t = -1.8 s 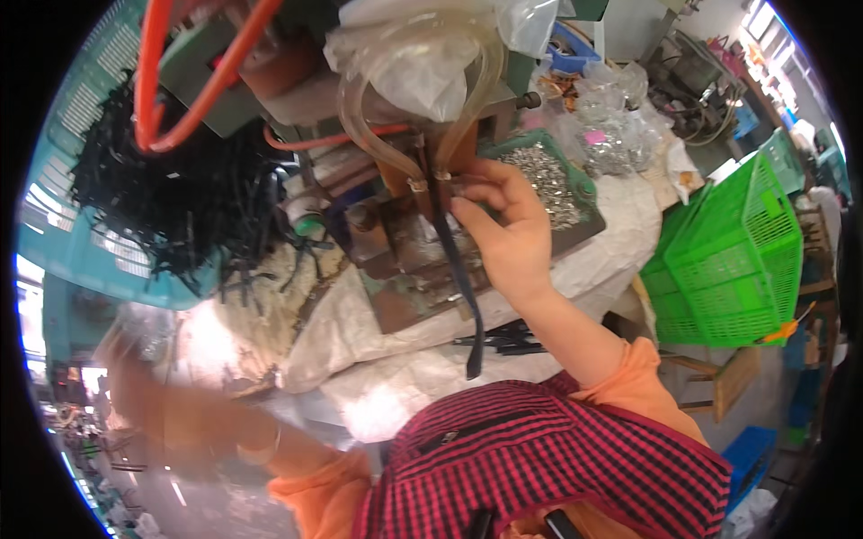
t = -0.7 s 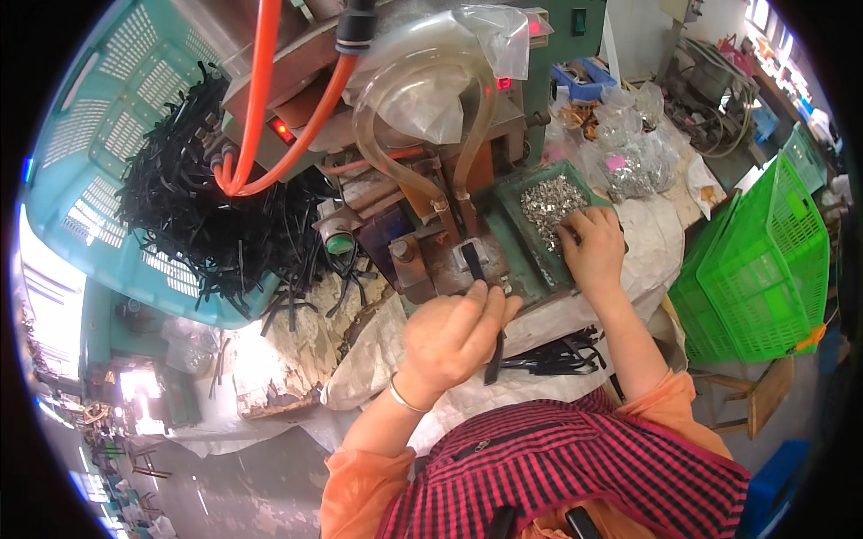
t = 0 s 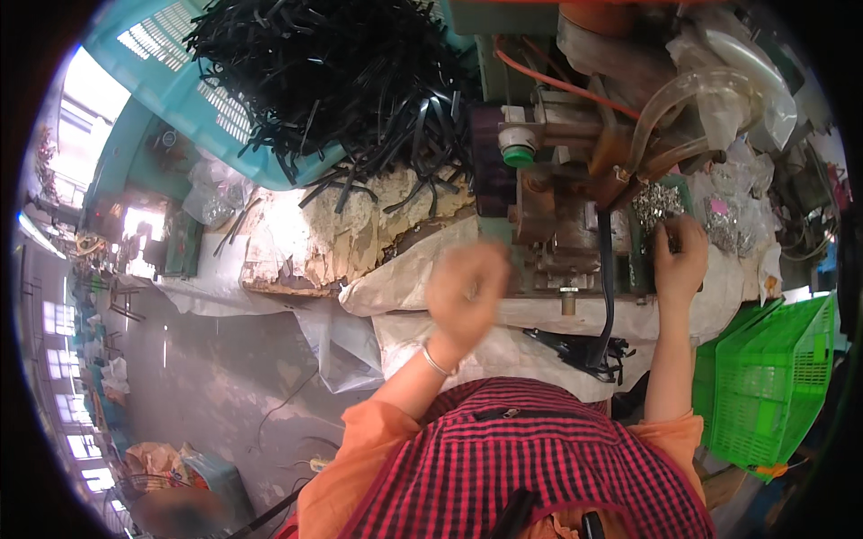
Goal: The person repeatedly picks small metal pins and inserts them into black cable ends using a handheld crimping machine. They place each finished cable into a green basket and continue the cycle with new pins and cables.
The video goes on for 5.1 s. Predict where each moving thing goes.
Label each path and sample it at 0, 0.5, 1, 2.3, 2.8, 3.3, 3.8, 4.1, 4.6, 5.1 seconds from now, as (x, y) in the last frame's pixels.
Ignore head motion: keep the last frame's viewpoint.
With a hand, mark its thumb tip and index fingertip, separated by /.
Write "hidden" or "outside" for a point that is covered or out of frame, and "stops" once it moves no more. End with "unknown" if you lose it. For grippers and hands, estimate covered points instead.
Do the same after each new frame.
black plastic eyeglass temple: hidden hidden (354, 189) (598, 285) (593, 286) (593, 286) (588, 284) (602, 303) hidden hidden
black plastic eyeglass temple: hidden hidden hidden hidden hidden hidden (427, 216) (437, 201) (596, 280) (602, 282)
left hand: (499, 261)/(499, 246) (345, 148)/(342, 147) (366, 184)/(359, 182) (600, 301)/(612, 295) (325, 187)/(329, 182) (366, 176)/(364, 171) (399, 194)/(415, 188) (517, 180)/(503, 165) (600, 282)/(607, 284) (356, 198)/(354, 187)
right hand: (661, 228)/(668, 226) (684, 258)/(687, 254) (619, 206)/(622, 190) (672, 214)/(673, 211) (657, 210)/(658, 201) (675, 262)/(679, 246) (604, 207)/(619, 180) (612, 233)/(622, 187) (667, 227)/(673, 225) (678, 239)/(682, 227)

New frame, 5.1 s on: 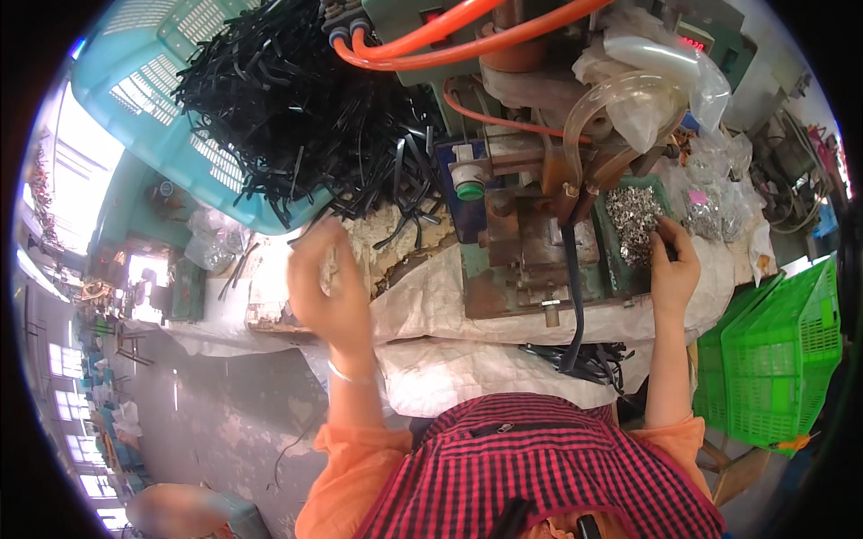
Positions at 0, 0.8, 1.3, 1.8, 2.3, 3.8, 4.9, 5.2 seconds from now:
black plastic eyeglass temple: hidden (375, 213) (407, 240) (566, 292) (572, 291) (566, 291) hidden hidden
black plastic eyeglass temple: hidden hidden hidden hidden hidden (375, 257) (575, 294) (575, 294)
left hand: (340, 241)/(337, 231) (364, 209)/(357, 200) (395, 235)/(393, 226) (569, 332)/(581, 316) (555, 342)/(567, 328) (416, 239)/(413, 224) (446, 296)/(444, 287) (321, 201)/(312, 209)
right hand: (656, 236)/(659, 223) (618, 229)/(624, 203) (561, 217)/(581, 176) (643, 244)/(651, 236) (645, 221)/(648, 208) (567, 218)/(578, 177) (636, 223)/(638, 218) (640, 221)/(645, 219)

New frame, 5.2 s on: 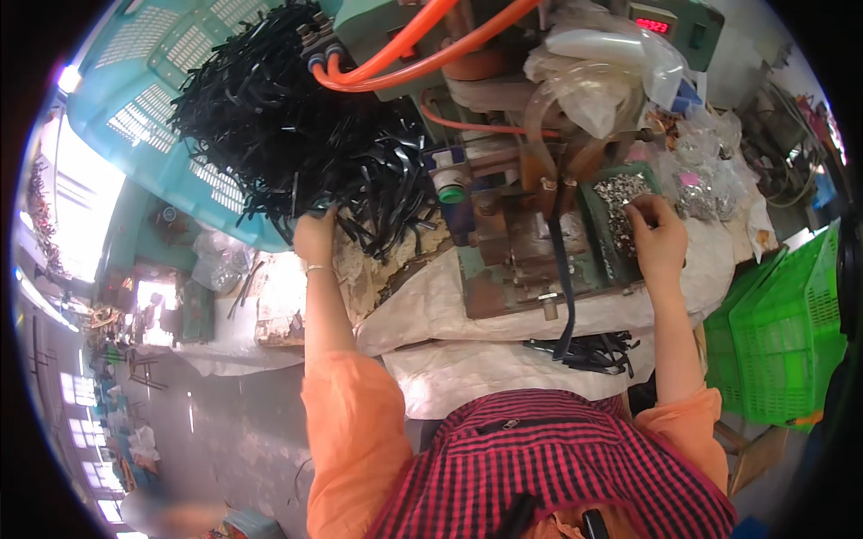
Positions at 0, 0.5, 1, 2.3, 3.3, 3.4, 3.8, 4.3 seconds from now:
black plastic eyeglass temple: hidden (331, 222) (400, 315) (571, 285) (546, 281) (543, 309) hidden hidden
black plastic eyeglass temple: hidden hidden hidden hidden (382, 260) (461, 286) (558, 279) (567, 283)
left hand: (325, 214)/(316, 223) (354, 220)/(360, 209) (479, 261)/(469, 265) (314, 259)/(311, 257) (383, 252)/(400, 254) (458, 267)/(481, 279) (561, 259)/(580, 284) (549, 301)/(558, 308)
right hand: (634, 211)/(638, 208) (602, 219)/(604, 201) (558, 216)/(574, 172) (644, 219)/(646, 208) (559, 213)/(574, 177) (560, 219)/(574, 178) (640, 231)/(646, 218) (676, 216)/(673, 207)

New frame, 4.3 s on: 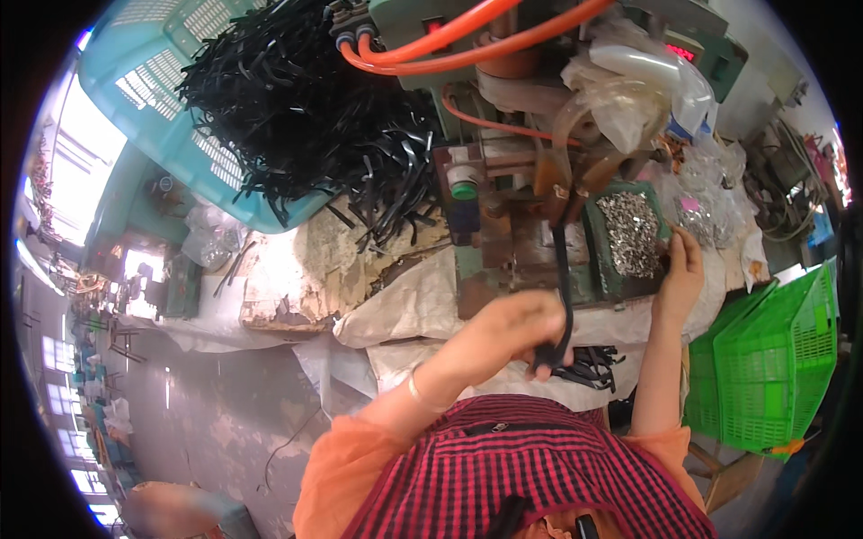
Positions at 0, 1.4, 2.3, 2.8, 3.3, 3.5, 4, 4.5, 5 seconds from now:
black plastic eyeglass temple: hidden (395, 248) (558, 290) (560, 296) (560, 296) (560, 296) hidden hidden hidden
black plastic eyeglass temple: hidden hidden hidden hidden hidden (378, 226) (430, 174) (559, 291) (568, 291)
left hand: (545, 308)/(553, 316) (422, 237)/(417, 229) (556, 306)/(571, 295) (405, 198)/(415, 185) (362, 191)/(363, 186) (380, 220)/(385, 221) (410, 164)/(416, 157) (568, 303)/(575, 295) (561, 377)/(572, 357)
right hand: (674, 236)/(672, 228) (565, 223)/(583, 189) (613, 229)/(613, 218) (623, 227)/(629, 222) (646, 251)/(646, 245) (630, 235)/(627, 225) (558, 220)/(571, 189) (639, 240)/(645, 234) (655, 233)/(656, 227)

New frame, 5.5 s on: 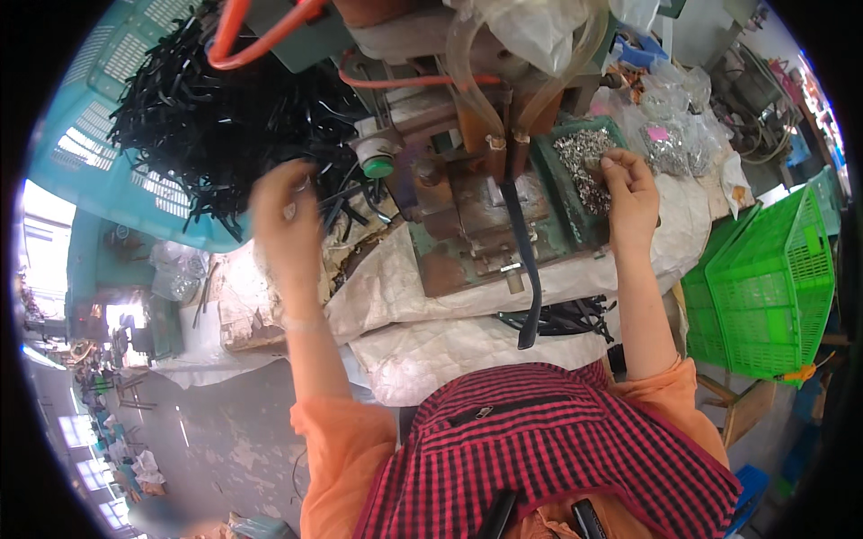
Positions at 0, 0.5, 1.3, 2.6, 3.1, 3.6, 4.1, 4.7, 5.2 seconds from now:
black plastic eyeglass temple: hidden (295, 213) (354, 216) (517, 253) (520, 258) (520, 258) (520, 258) hidden hidden
black plastic eyeglass temple: hidden hidden hidden hidden hidden hidden (304, 215) (304, 231) (519, 253)
left hand: (295, 203)/(298, 182) (315, 207)/(312, 201) (322, 211)/(338, 200) (528, 268)/(533, 259) (454, 319)/(457, 312) (339, 214)/(339, 212) (320, 203)/(315, 198) (351, 202)/(341, 191) (532, 280)/(535, 271)
right hand: (604, 163)/(602, 153) (618, 172)/(612, 165) (511, 171)/(512, 157) (599, 175)/(605, 174) (602, 161)/(604, 153) (608, 178)/(605, 163) (555, 172)/(550, 159) (509, 194)/(513, 133) (597, 172)/(603, 167)

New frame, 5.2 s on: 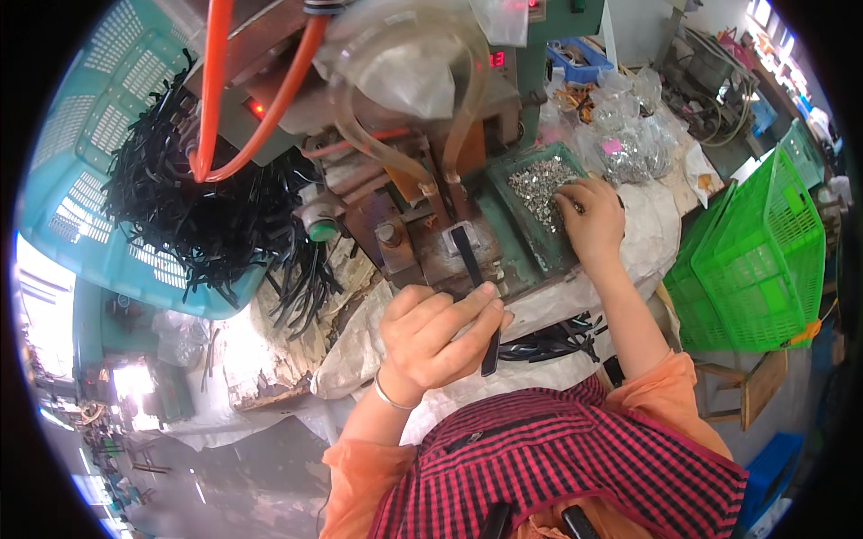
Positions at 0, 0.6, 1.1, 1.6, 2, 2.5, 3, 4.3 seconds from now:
black plastic eyeglass temple: (481, 291) (486, 296) (486, 296) (486, 296) (502, 313) hidden hidden hidden
black plastic eyeglass temple: hidden hidden hidden (312, 290) (431, 371) (483, 293) (505, 290) (492, 296)
left hand: (498, 312)/(497, 305) (262, 332)/(259, 328) (298, 317)/(287, 311) (328, 289)/(331, 281) (455, 311)/(449, 304) (492, 297)/(492, 290) (287, 286)/(283, 282) (456, 319)/(440, 314)
right hand: (559, 198)/(564, 192) (574, 198)/(574, 189) (604, 225)/(603, 215) (473, 222)/(481, 190) (483, 242)/(478, 193) (536, 205)/(538, 199) (550, 192)/(548, 181) (476, 241)/(472, 192)

